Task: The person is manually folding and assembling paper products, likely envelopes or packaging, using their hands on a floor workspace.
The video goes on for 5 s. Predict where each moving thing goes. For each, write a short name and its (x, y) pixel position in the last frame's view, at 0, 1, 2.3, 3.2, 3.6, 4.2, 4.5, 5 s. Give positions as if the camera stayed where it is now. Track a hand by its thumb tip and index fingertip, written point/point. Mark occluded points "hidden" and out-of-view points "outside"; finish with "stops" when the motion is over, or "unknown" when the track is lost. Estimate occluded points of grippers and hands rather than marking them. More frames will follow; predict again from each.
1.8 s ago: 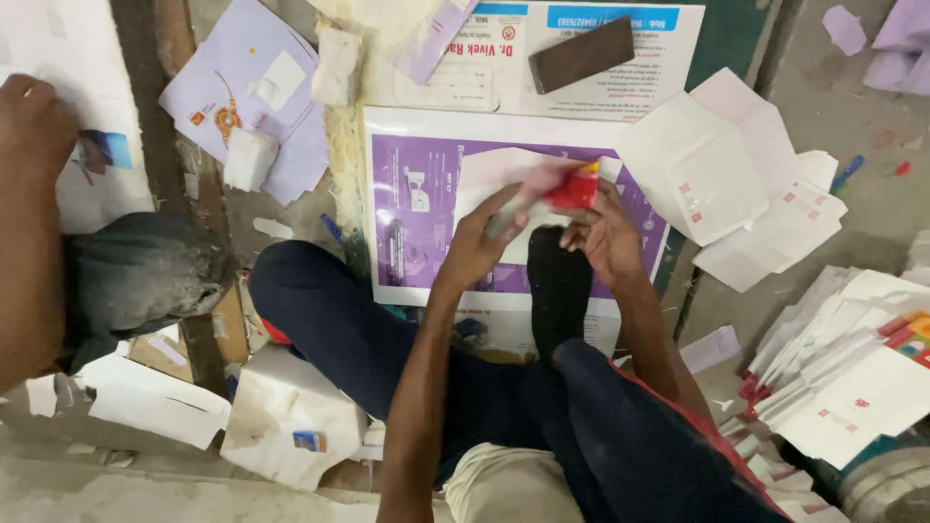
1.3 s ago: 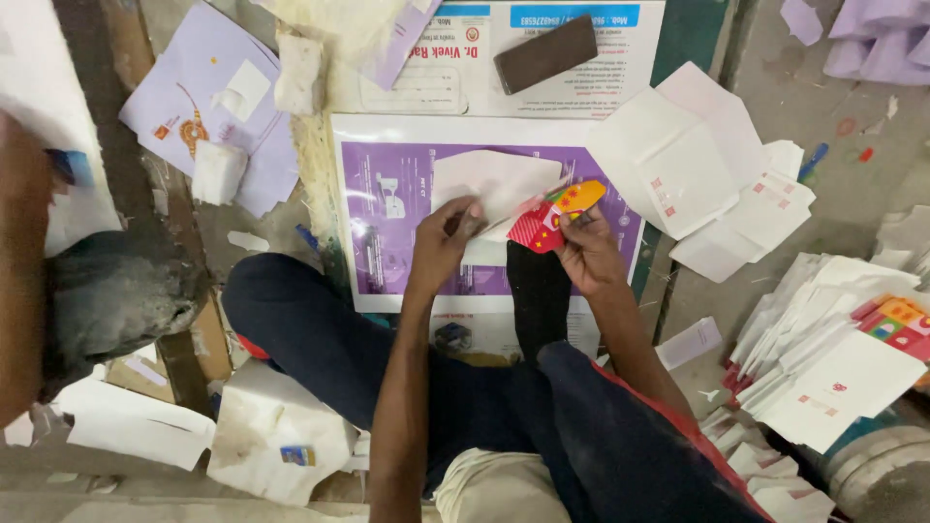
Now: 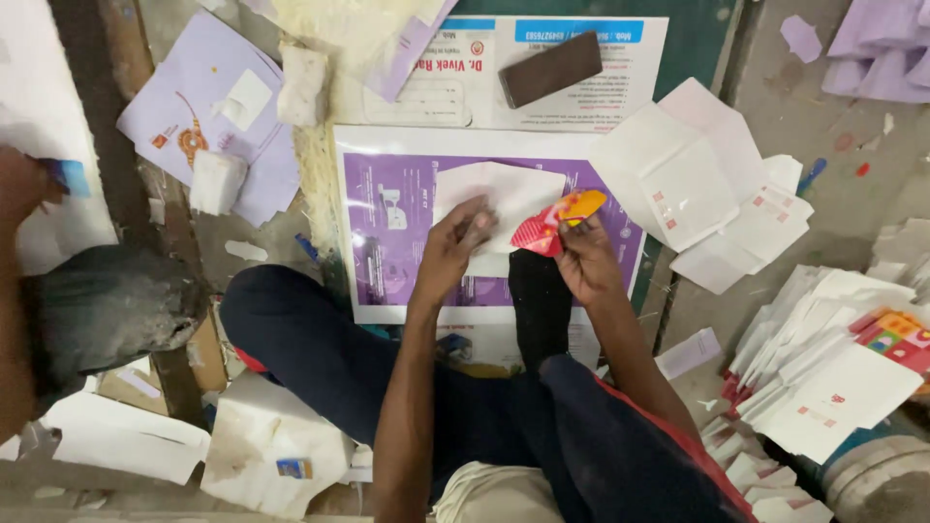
left hand: (485, 219)/(486, 198) (497, 247)/(486, 231) (561, 252)/(550, 222) (490, 240)/(478, 227) (487, 241)/(482, 215) (508, 233)/(501, 203) (513, 256)/(516, 238) (503, 246)/(495, 226)

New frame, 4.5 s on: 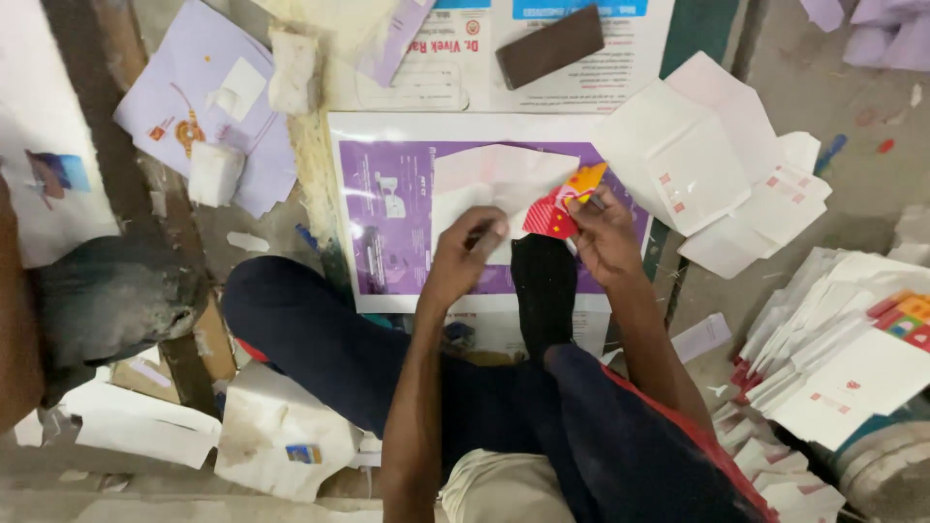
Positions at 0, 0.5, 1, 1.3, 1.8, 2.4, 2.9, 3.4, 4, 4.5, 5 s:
left hand: (516, 243)/(519, 224) (506, 231)/(499, 211) (509, 232)/(506, 212) (501, 226)/(493, 202) (486, 237)/(481, 218) (518, 234)/(505, 210) (510, 225)/(506, 197) (517, 233)/(504, 215) (524, 229)/(508, 201) (494, 225)/(488, 217) (498, 219)/(494, 209)
right hand: (575, 202)/(582, 186) (575, 202)/(583, 185) (579, 203)/(584, 182) (578, 207)/(584, 186) (581, 199)/(585, 176) (583, 204)/(589, 184) (582, 198)/(586, 180) (581, 200)/(586, 186) (585, 201)/(588, 185) (590, 198)/(590, 178) (562, 183)/(551, 172)

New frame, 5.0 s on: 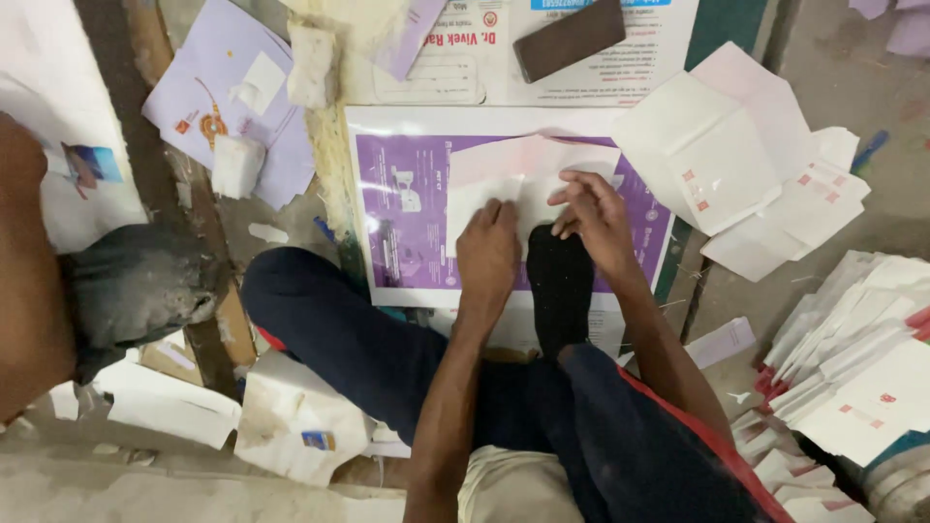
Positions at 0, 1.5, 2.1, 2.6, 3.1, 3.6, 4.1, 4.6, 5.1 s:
stack of white envelope blanks with red and orange print: (529, 183) (496, 201) (480, 209) stops
bundle of white and pink envelope blanks with colourful print: (708, 139) (708, 139) (708, 139) (713, 129) (704, 154) (565, 259) (569, 205) (585, 213) (592, 201)
left hand: (512, 215)/(509, 205) (470, 246)/(458, 206) (482, 215)/(472, 181) (675, 185)/(655, 161) (672, 175)/(655, 169) (533, 264)/(532, 255) (530, 252)/(520, 265) (549, 201)/(563, 190) (544, 220)/(547, 207)
right hand: (577, 180)/(567, 169) (508, 234)/(521, 171) (602, 217)/(605, 191) (700, 190)/(707, 165) (716, 187)/(736, 155) (619, 261)/(619, 230) (618, 199)/(613, 173) (668, 194)/(661, 188) (614, 210)/(622, 189)

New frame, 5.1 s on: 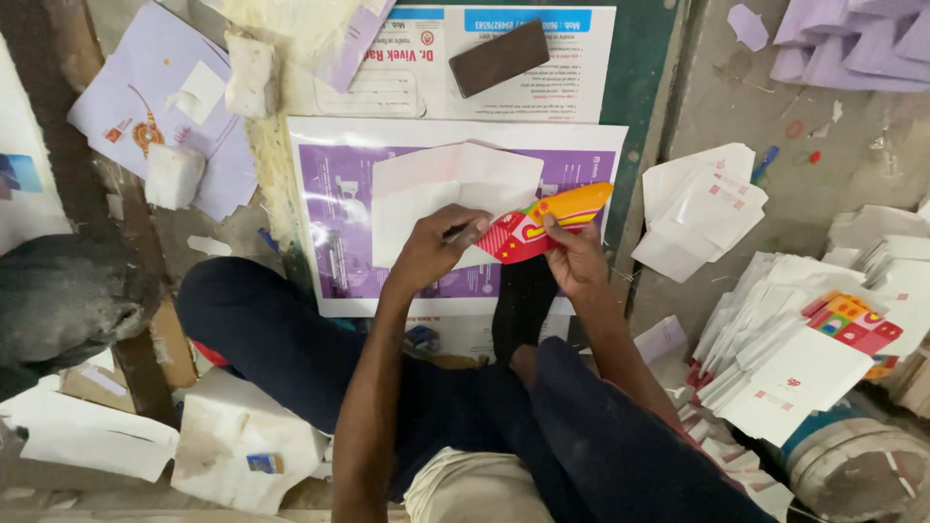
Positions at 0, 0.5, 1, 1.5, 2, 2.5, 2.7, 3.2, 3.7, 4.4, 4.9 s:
bundle of white and pink envelope blanks with colourful print: (530, 211) (508, 205) (509, 201) (500, 209) (489, 207) (486, 202) (489, 195) (484, 212) (486, 207) (486, 200) (473, 208)
left hand: (484, 229)/(488, 217) (452, 226)/(441, 220) (505, 242)/(500, 209) (440, 238)/(438, 228) (449, 225)/(448, 206) (444, 229)/(443, 222) (461, 226)/(450, 207) (460, 230)/(458, 195) (511, 255)/(517, 240) (518, 245)/(523, 222) (482, 224)/(483, 211)

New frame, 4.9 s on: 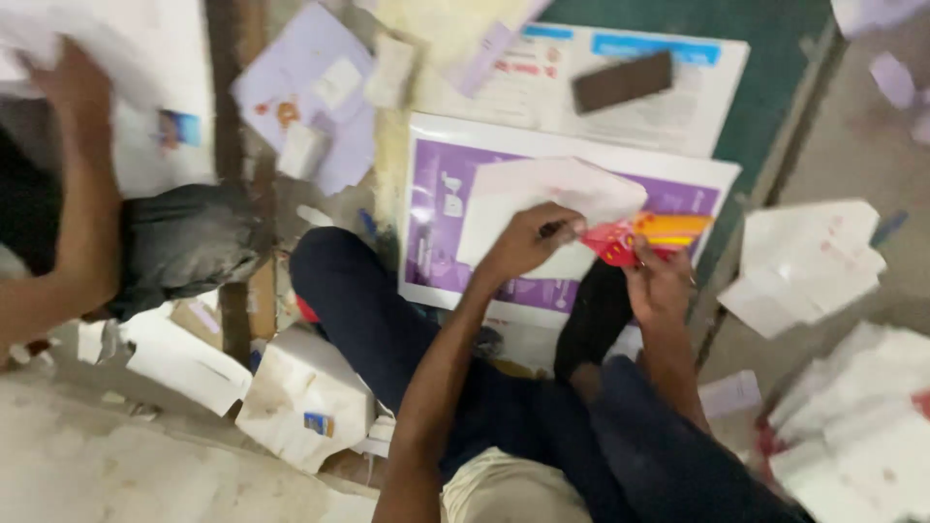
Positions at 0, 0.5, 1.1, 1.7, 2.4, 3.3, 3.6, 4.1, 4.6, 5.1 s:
bundle of white and pink envelope blanks with colourful print: (577, 215) (555, 206) (564, 204) (579, 204) (573, 199) (556, 208) (553, 206) (548, 214) (557, 216) (566, 211)
left hand: (581, 232)/(583, 220) (537, 245)/(526, 228) (554, 241)/(545, 217) (571, 236)/(554, 210) (551, 240)/(551, 219) (532, 251)/(529, 232) (540, 246)/(530, 237) (553, 256)/(539, 251) (555, 258)/(549, 236) (589, 256)/(580, 221)
right hand: (643, 243)/(658, 221) (637, 234)/(644, 212) (650, 234)/(660, 212) (657, 224)/(666, 203) (655, 226)/(668, 198) (642, 235)/(656, 203) (645, 230)/(651, 213) (640, 234)/(658, 205) (648, 251)/(675, 215) (662, 243)/(681, 220)

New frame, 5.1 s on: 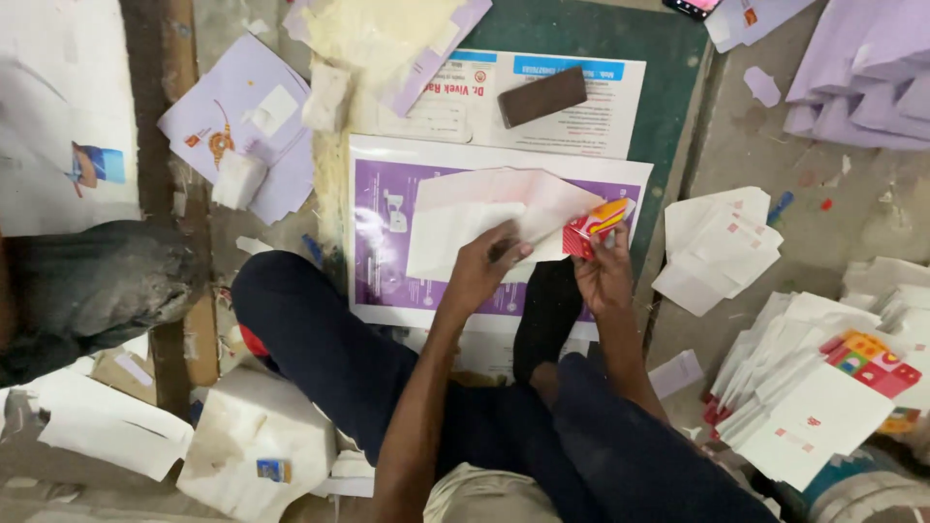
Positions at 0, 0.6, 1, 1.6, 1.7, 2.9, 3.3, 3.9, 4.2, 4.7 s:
bundle of white and pink envelope blanks with colourful print: (507, 218) (520, 224) (519, 217) (513, 223) (515, 220) (528, 214) (526, 215) (537, 217) (538, 215) (523, 211)
left hand: (533, 256)/(521, 225) (527, 254)/(518, 234) (547, 255)/(531, 234) (539, 252)/(525, 231) (519, 248)/(515, 232) (575, 256)/(579, 244) (677, 61)/(665, 5) outside outside (589, 180)/(586, 161)
right hand: (597, 239)/(610, 217) (602, 236)/(613, 214) (605, 238)/(615, 218) (601, 236)/(608, 215) (602, 236)/(609, 214) (645, 219)/(617, 211) (608, 231)/(616, 211) (608, 231)/(614, 211) (609, 230)/(612, 211) (604, 237)/(615, 215)

